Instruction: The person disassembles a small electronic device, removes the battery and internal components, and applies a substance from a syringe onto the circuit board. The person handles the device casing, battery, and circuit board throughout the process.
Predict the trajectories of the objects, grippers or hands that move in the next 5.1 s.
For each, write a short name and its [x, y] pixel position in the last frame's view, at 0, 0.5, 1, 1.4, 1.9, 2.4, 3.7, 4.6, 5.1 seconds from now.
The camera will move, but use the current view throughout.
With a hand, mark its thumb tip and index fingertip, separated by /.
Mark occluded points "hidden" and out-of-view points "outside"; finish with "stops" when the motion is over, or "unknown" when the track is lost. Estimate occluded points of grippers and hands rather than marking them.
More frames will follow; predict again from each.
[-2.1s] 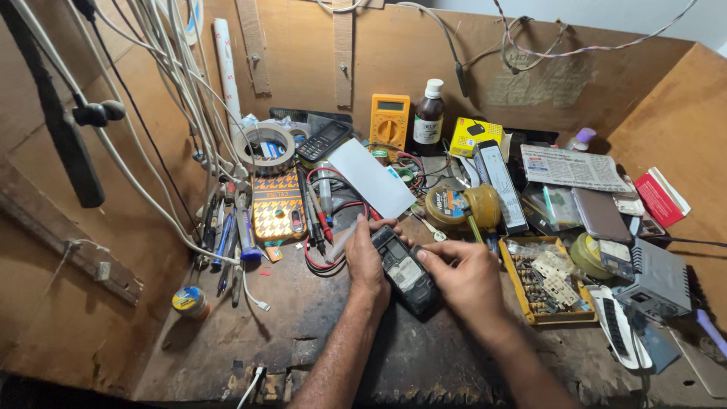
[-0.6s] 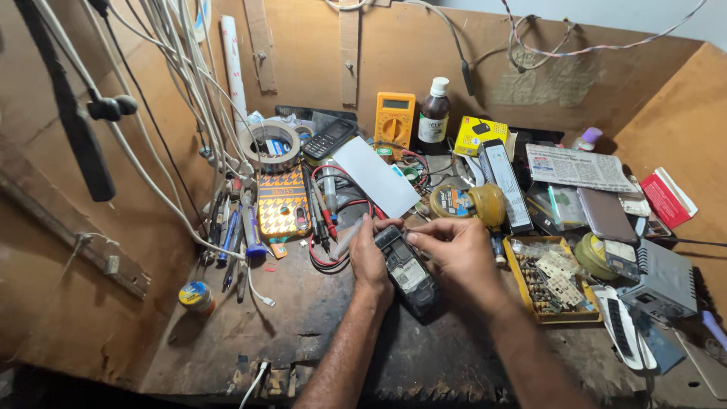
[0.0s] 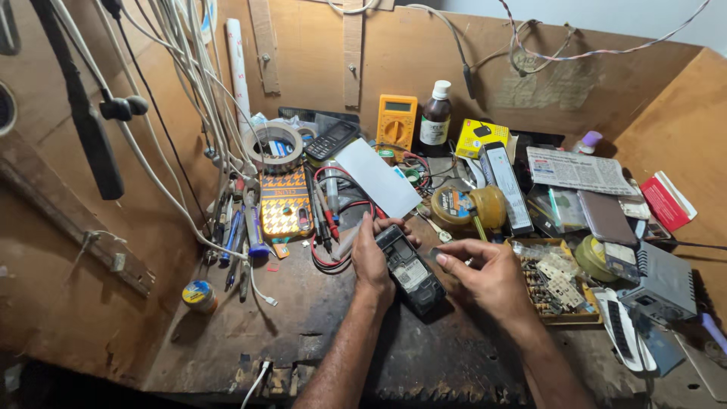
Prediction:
black phone rear housing: [409, 270] [414, 266] [411, 267] [409, 270] [406, 272] [410, 267] [486, 274] stops
phone front casing with keypad: hidden hidden hidden hidden hidden hidden [404, 268] [429, 269] [417, 230]
blue phone circuit board: hidden hidden hidden hidden hidden hidden [404, 267] [429, 269] [417, 230]
metal pry tool with yellow band: [438, 254] [438, 263] [449, 278] [457, 288] hidden hidden hidden hidden [466, 247]
white labeled metal cover plate: [411, 273] [412, 272] [412, 272] [407, 275] [406, 271] [413, 268] [408, 271] [436, 268] [421, 224]
left hand: [363, 214]/[398, 222] [366, 216]/[398, 222] [367, 215]/[398, 223] [361, 216]/[396, 222] [360, 214]/[387, 221] [364, 214]/[392, 220] [355, 217]/[387, 221] [399, 239]/[420, 248] [379, 226]/[405, 216]
right hand: [440, 260]/[439, 252] [439, 267]/[436, 256] [436, 265]/[439, 256] [434, 267]/[432, 266] [420, 286]/[435, 257] [398, 278]/[420, 250] [463, 267]/[486, 254] [454, 292]/[450, 238] [437, 229]/[439, 242]

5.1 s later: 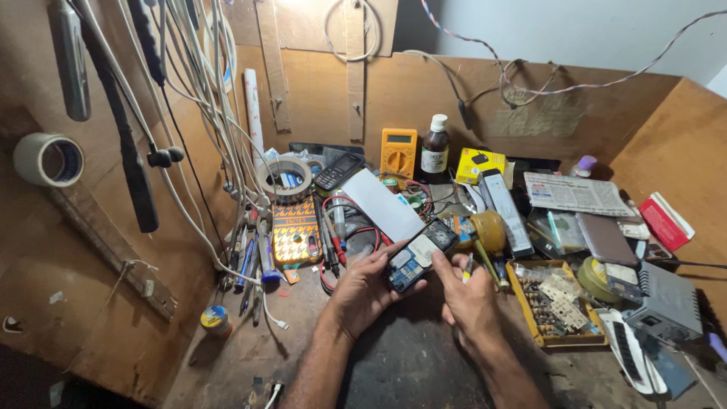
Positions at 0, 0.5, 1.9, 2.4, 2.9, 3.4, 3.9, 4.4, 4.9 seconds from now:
phone front casing with keypad: [420, 256] [420, 252] [420, 252] [422, 255] [413, 261] [402, 258] [396, 256] stops
blue phone circuit board: [420, 256] [420, 250] [420, 252] [422, 255] [413, 261] [402, 258] [396, 255] stops
metal pry tool with yellow band: [467, 272] [458, 265] [456, 268] [462, 269] [451, 268] [445, 268] [438, 268] [433, 288] [436, 295]
white labeled metal cover plate: [424, 250] [423, 246] [421, 248] [427, 249] [415, 254] [403, 248] [395, 248] stops
left hand: [384, 252]/[408, 243] [385, 252]/[400, 242] [387, 255]/[397, 242] [375, 246]/[400, 244] [388, 250]/[412, 249] [389, 253]/[405, 244] [386, 258]/[396, 244] [387, 261]/[391, 244] [387, 263]/[389, 244]
right hand: [438, 254]/[442, 267] [429, 247]/[441, 262] [427, 252]/[431, 257] [435, 250]/[445, 264] [429, 251]/[428, 260] [462, 250]/[433, 244] [433, 269]/[438, 262] [423, 281]/[428, 271] [420, 280]/[427, 274]

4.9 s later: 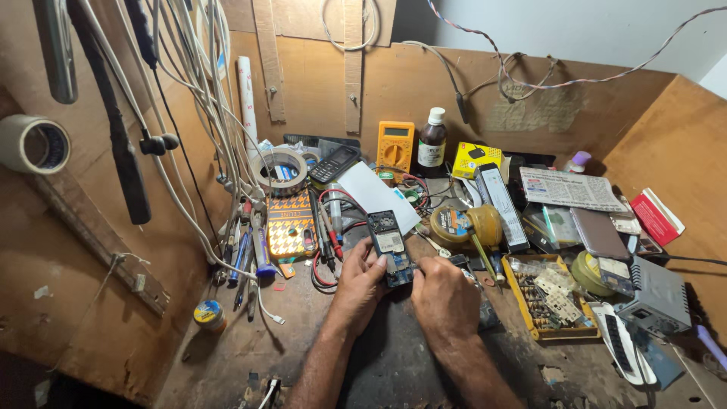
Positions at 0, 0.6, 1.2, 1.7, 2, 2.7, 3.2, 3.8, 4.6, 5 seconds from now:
phone front casing with keypad: [391, 249] [393, 250] [396, 254] [392, 253] [393, 255] [393, 255] [395, 253] [384, 220] stops
blue phone circuit board: [391, 249] [393, 248] [397, 256] [421, 254] [408, 266] [408, 263] [438, 261] [453, 267] [428, 260] [427, 259]
metal pry tool with yellow band: [433, 289] [435, 297] [441, 268] [465, 267] [454, 272] [441, 261] [473, 271] [489, 277] [471, 271] [461, 267]
white labeled metal cover plate: [390, 242] [392, 241] [397, 248] [421, 246] [407, 259] [406, 256] [436, 253] [451, 259] [429, 261] [427, 259]
small silver metal shield: [389, 262] [390, 262] [394, 269] [416, 267] [406, 280] [409, 279] [438, 276] [452, 282] hidden hidden
left hand: [384, 257]/[386, 238] [382, 254]/[388, 236] [388, 257]/[395, 237] [384, 256]/[392, 233] [385, 258]/[387, 234] [385, 259]/[386, 233] [384, 259]/[386, 233] [386, 217]/[367, 194] [410, 246]/[422, 240] [409, 248]/[418, 231]
right hand: [417, 274]/[423, 268] [421, 269]/[419, 268] [414, 268]/[417, 268] [439, 266]/[443, 265] [429, 274]/[429, 274] [408, 263]/[415, 263] [448, 263]/[456, 266] [464, 268]/[472, 272] [423, 273]/[438, 259] [424, 269]/[436, 257]

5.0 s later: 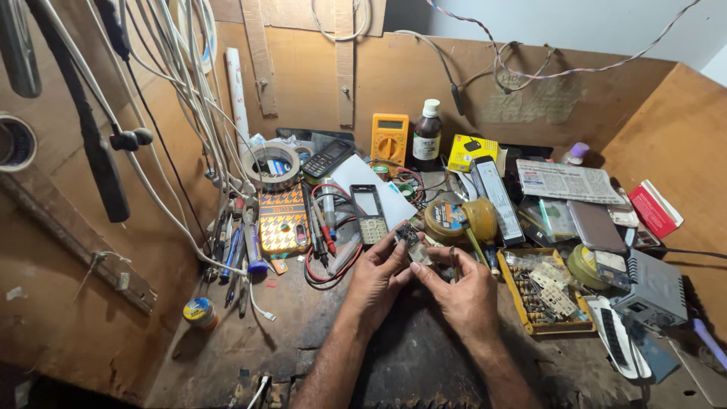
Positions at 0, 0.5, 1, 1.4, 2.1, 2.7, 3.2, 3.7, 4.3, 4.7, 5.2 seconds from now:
blue phone circuit board: [419, 254] [421, 256] [425, 259] [423, 258] [425, 258] [430, 258] [423, 269] [414, 273] stops
metal pry tool with yellow band: [453, 262] [458, 258] [463, 253] [462, 260] [466, 266] [466, 261] [511, 250] hidden hidden hidden hidden
white labeled metal cover plate: [419, 254] [419, 256] [425, 259] [424, 257] [425, 258] [429, 258] [460, 244] [461, 276] [459, 279] [462, 270] [464, 266]
left hand: [400, 243]/[410, 226] [399, 244]/[408, 228] [406, 248]/[413, 227] [404, 246]/[410, 227] [405, 249]/[406, 226] [405, 246]/[416, 233] [397, 243]/[419, 240] [386, 240]/[414, 236] [381, 242]/[412, 239] [380, 242]/[411, 239] [380, 242]/[406, 234]
right hand: [416, 265]/[428, 252] [414, 270]/[433, 253] [423, 271]/[438, 255] [422, 269]/[437, 256] [421, 267]/[440, 259] [425, 268]/[441, 255] [466, 255]/[470, 248] [455, 288]/[475, 275] [447, 296]/[478, 281] [451, 284]/[478, 269] [447, 279]/[453, 277]

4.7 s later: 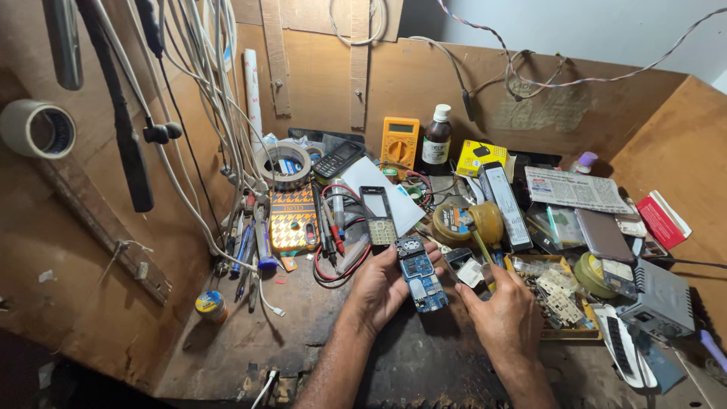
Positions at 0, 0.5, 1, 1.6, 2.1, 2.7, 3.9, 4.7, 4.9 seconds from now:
blue phone circuit board: [420, 274] [419, 273] [415, 271] [412, 270] [413, 270] [414, 272] [412, 271] [411, 270] [405, 264]
metal pry tool with yellow band: hidden hidden [473, 286] [473, 287] [455, 280] [447, 273] [440, 270] [432, 309] [429, 321]
small silver metal shield: [417, 289] [416, 287] [413, 284] [410, 283] [412, 284] [412, 285] [410, 286] [401, 324] hidden
left hand: [390, 242]/[421, 241] [390, 243]/[415, 236] [387, 241]/[413, 235] [388, 242]/[410, 234] [393, 241]/[417, 239] [394, 242]/[419, 240] [394, 241]/[417, 241] [391, 240]/[413, 237] [381, 240]/[400, 230]
right hand: [459, 286]/[487, 273] [456, 281]/[460, 280] [439, 282]/[438, 283] [440, 280]/[440, 279] [425, 276]/[426, 275] [421, 274]/[422, 273] [419, 274]/[422, 274] [420, 296]/[422, 294] [398, 331]/[405, 310]

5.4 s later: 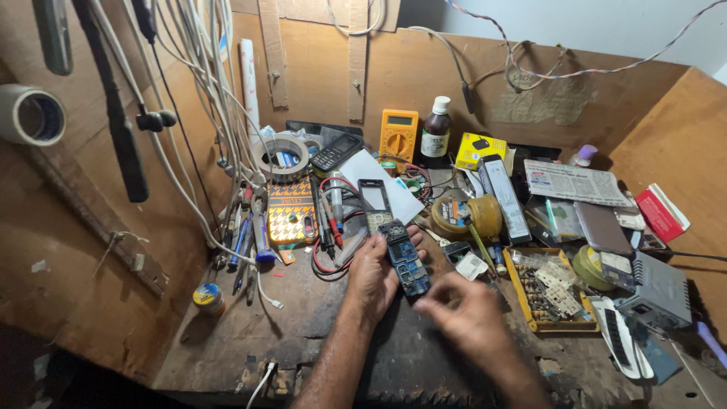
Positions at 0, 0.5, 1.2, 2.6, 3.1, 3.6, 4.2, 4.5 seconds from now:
blue phone circuit board: [404, 259] [408, 260] [408, 264] [402, 274] [403, 269] [403, 265] stops
metal pry tool with yellow band: hidden hidden [460, 282] [460, 278] [447, 275] stops
left hand: [378, 233]/[402, 226] [391, 233]/[407, 227] [398, 236]/[403, 221] [390, 294]/[381, 243] [382, 290]/[377, 244] [377, 283]/[376, 241] [380, 270]/[379, 246] [286, 229]/[272, 204]
right hand: [420, 308]/[427, 303] [464, 269]/[471, 269] [430, 269]/[429, 281] [440, 276]/[460, 263] [438, 277]/[448, 249] [441, 270]/[448, 241] [441, 271]/[448, 251] [441, 273]/[449, 253]

